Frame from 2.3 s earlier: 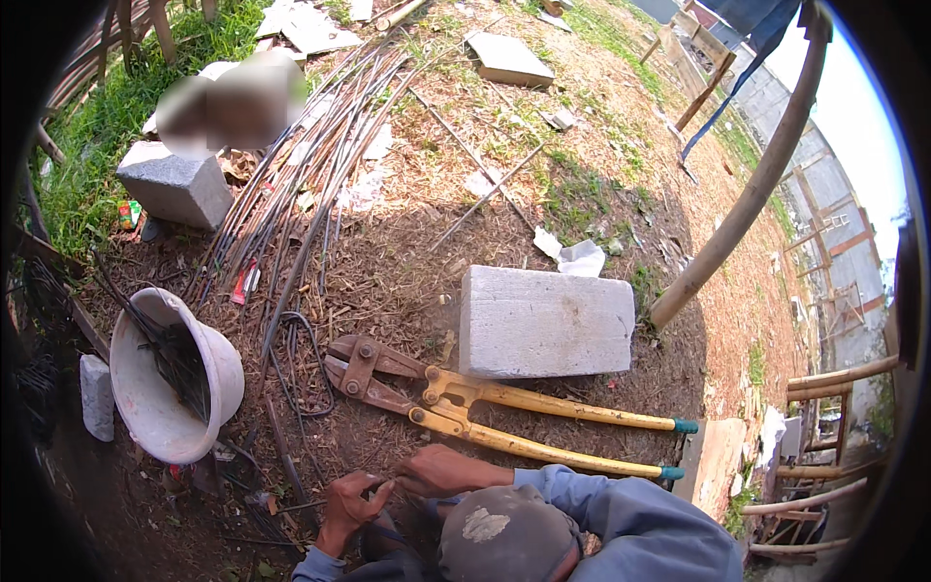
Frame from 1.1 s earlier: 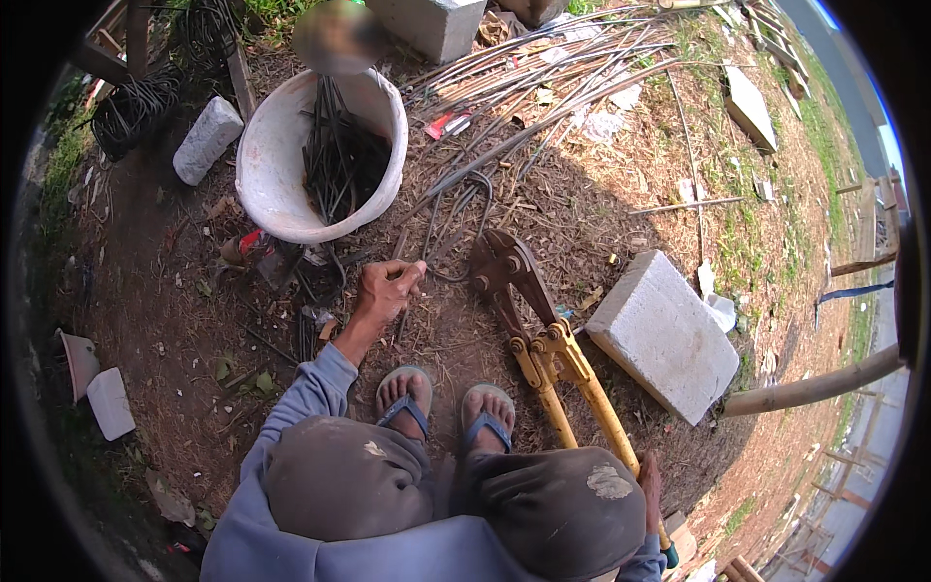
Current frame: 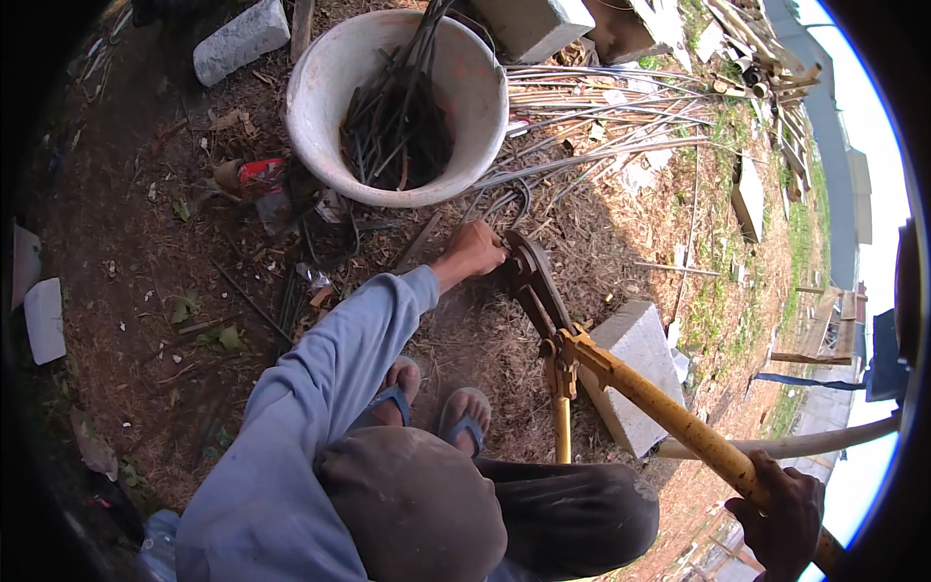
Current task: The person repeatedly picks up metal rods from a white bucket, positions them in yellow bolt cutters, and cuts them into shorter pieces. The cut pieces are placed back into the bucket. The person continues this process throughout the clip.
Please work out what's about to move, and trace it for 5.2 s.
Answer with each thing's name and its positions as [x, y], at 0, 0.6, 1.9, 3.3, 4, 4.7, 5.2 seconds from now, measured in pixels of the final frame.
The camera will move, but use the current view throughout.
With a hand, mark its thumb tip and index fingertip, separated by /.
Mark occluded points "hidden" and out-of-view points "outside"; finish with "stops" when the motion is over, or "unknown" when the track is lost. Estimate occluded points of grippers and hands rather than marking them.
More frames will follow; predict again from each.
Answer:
yellow bolt cutters: [579, 364] [592, 363] [580, 408] [493, 402] [491, 406] [531, 411] [544, 398]
short thin metal rod: hidden hidden hidden hidden [517, 289] [270, 349] [258, 341]
left hand: [505, 254]/[495, 255] [495, 254]/[490, 257] [605, 446]/[583, 456] [551, 432]/[522, 438] [456, 306]/[423, 320] [263, 382]/[264, 384] [249, 359]/[250, 357]
right hand: [740, 506]/[757, 456] [739, 506]/[755, 449] outside [571, 562]/[581, 558] outside outside [621, 535]/[630, 527]

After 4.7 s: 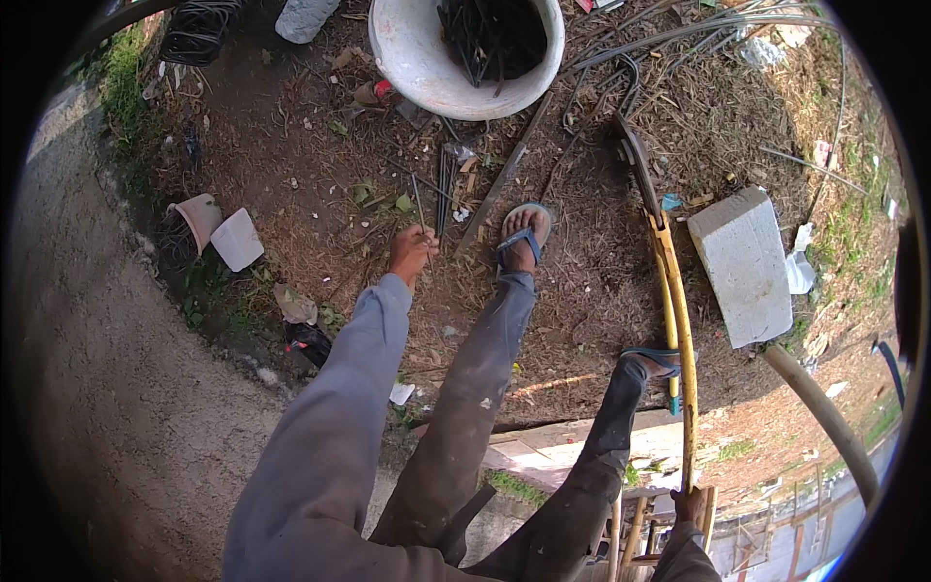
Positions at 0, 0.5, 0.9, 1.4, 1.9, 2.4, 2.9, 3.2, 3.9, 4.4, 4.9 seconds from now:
yellow bolt cutters: [666, 262] [683, 252] [696, 252] [675, 242] stops
short thin metal rod: [422, 218] [414, 211] [429, 187] [416, 183] stops
left hand: [426, 232]/[427, 233] [415, 215]/[416, 214] [429, 184]/[423, 185] [424, 208]/[406, 199] [439, 287]/[440, 282] [463, 263]/[466, 261] [634, 399]/[626, 391] [627, 355]/[616, 349] [543, 213]/[536, 205] outside outside
right hand: [669, 492]/[685, 489] [701, 418]/[713, 415] [716, 402]/[724, 398] [684, 130]/[685, 134] [676, 130]/[673, 127] [679, 138]/[672, 146] [672, 115]/[657, 128] [698, 123]/[682, 129] [658, 303]/[659, 303] [546, 387]/[540, 389] [558, 377]/[547, 378]

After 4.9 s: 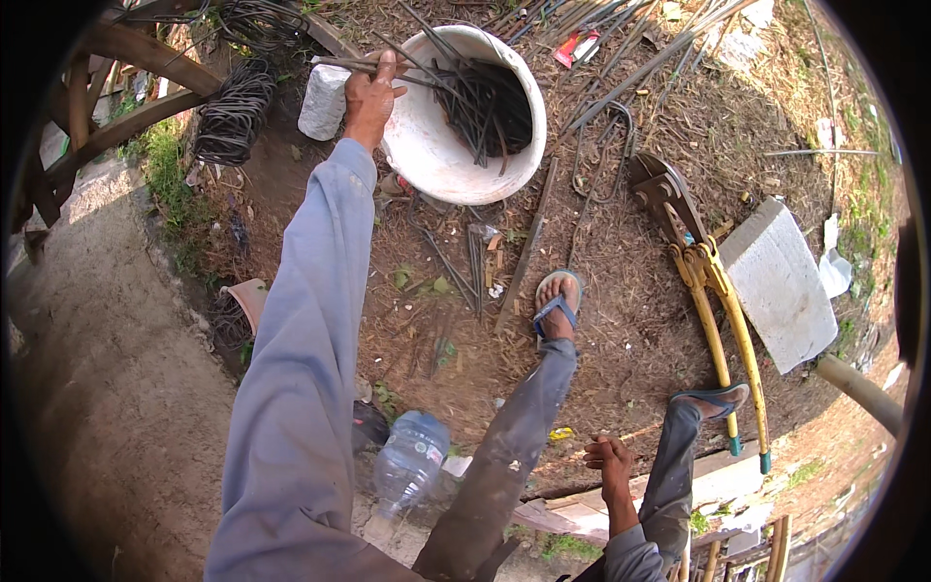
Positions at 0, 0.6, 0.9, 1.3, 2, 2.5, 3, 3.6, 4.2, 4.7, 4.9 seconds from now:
short thin metal rod: [449, 265] [449, 265] [449, 265] [449, 265] [449, 265] [449, 265] [449, 265] [444, 261] [554, 347] [656, 373] [666, 383]
long dark metal rods: hidden hidden hidden hidden [399, 58] [461, 175] [628, 405] [629, 408] [619, 392] [644, 386] [654, 391]
left hand: [392, 51]/[396, 54] [441, 42]/[428, 40] [402, 47]/[397, 50] [470, 44]/[462, 29] [443, 58]/[438, 62] [472, 145]/[462, 147] [622, 372]/[609, 378] [458, 273]/[457, 271] [559, 366]/[562, 357] [635, 398]/[632, 390] [642, 402]/[639, 394]
right hand: [604, 438]/[595, 440] [605, 436]/[595, 438] [606, 436]/[596, 436] [610, 435]/[600, 436] [612, 433]/[600, 435] [629, 428]/[609, 428] [618, 438]/[606, 433] [629, 424]/[617, 424] [613, 423]/[603, 421] [633, 423]/[622, 422] [640, 424]/[628, 424]

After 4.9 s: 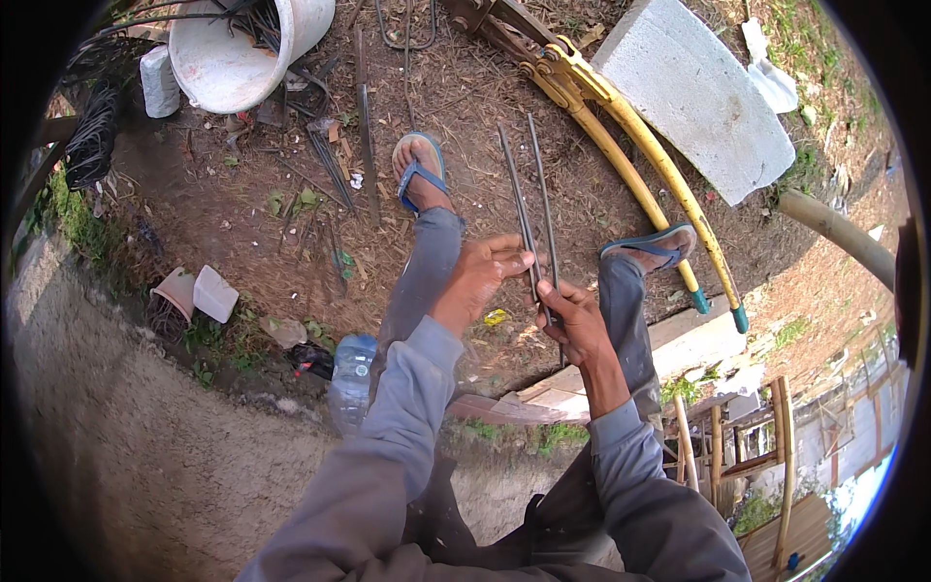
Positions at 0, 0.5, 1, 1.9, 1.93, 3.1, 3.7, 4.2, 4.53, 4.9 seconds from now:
short thin metal rod: [521, 214] [546, 224] [519, 199] [309, 188] [318, 188] [553, 232] [547, 221] [289, 218] hidden hidden
long dark metal rods: [550, 240] [562, 240] [575, 242] [566, 240] [567, 242] [549, 256] [556, 220] [307, 234] [391, 147] [399, 47]
left hand: [533, 255]/[534, 248] [549, 260]/[545, 251] [539, 238]/[524, 223] [336, 210]/[333, 207] [344, 209]/[341, 206] [547, 267]/[546, 254] [523, 301]/[530, 299] [324, 282]/[336, 280] [366, 239]/[378, 238] [383, 112]/[394, 115]
right hand: [541, 285]/[529, 288] [552, 281]/[538, 283] [557, 281]/[548, 280] [564, 268]/[545, 274] [563, 268]/[545, 274] [547, 289]/[531, 299] [528, 275]/[513, 287] [333, 246]/[352, 229] [669, 199]/[704, 186] [686, 247]/[695, 232]

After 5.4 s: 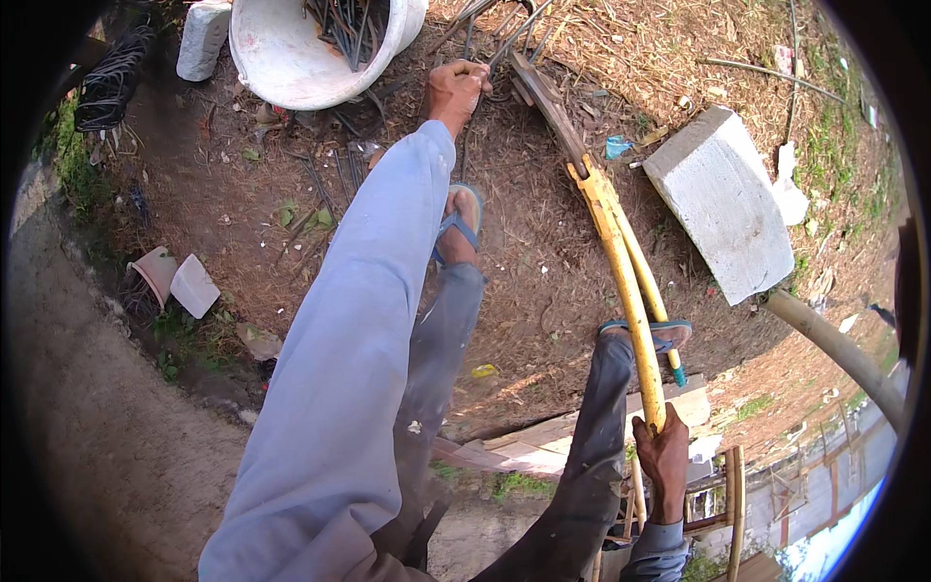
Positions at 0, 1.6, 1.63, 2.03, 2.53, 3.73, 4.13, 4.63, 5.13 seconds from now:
yellow bolt cutters: [607, 215] [603, 195] [603, 194] [613, 202] [627, 206] [616, 208] [590, 186] [592, 186] [630, 204]
long dark metal rods: [511, 41] [590, 60] [590, 59] [573, 47] [580, 39] hidden hidden [568, 33] [588, 43]
left hand: [483, 70]/[484, 73] [531, 83]/[534, 75] [531, 82]/[534, 75] [516, 77]/[519, 73] [511, 104]/[483, 91] [636, 240]/[634, 248] [647, 244]/[618, 257] [489, 72]/[486, 58] [518, 86]/[513, 84]
right hand: [638, 422]/[653, 419] [649, 534]/[686, 483] [650, 534]/[686, 483] [651, 497]/[678, 466] [681, 469]/[713, 440] [669, 391]/[695, 378] [661, 387]/[676, 383] [688, 446]/[697, 451] outside

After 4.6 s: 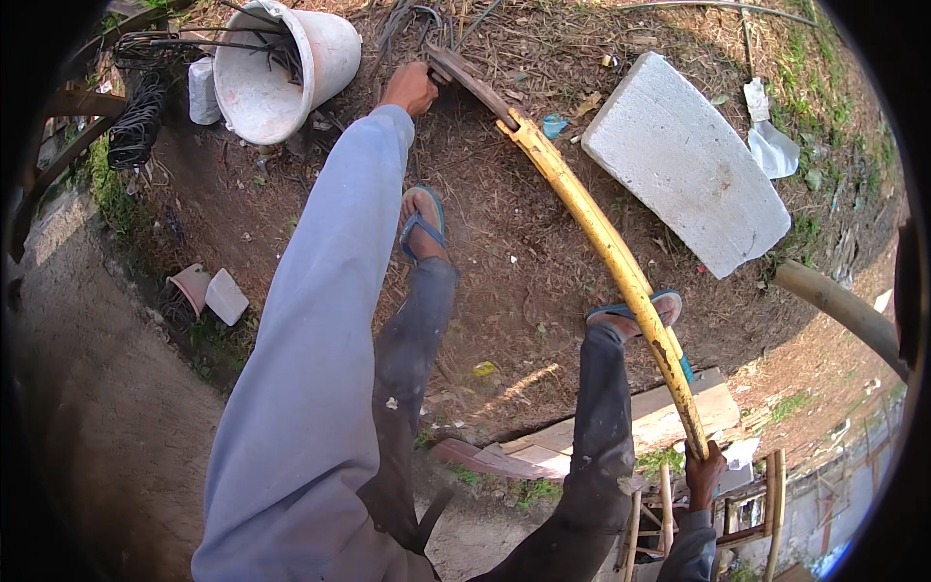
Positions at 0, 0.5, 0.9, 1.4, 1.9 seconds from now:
yellow bolt cutters: [557, 172] [582, 182] [553, 162] [586, 190] [553, 186]
long dark metal rods: [473, 29] [498, 32] [497, 34] [491, 26] outside
left hand: [423, 83]/[422, 71] [453, 90]/[451, 89] [451, 100]/[456, 100] [442, 91]/[442, 79] [551, 169]/[552, 182]
right hand: [690, 446]/[701, 452] outside unknown

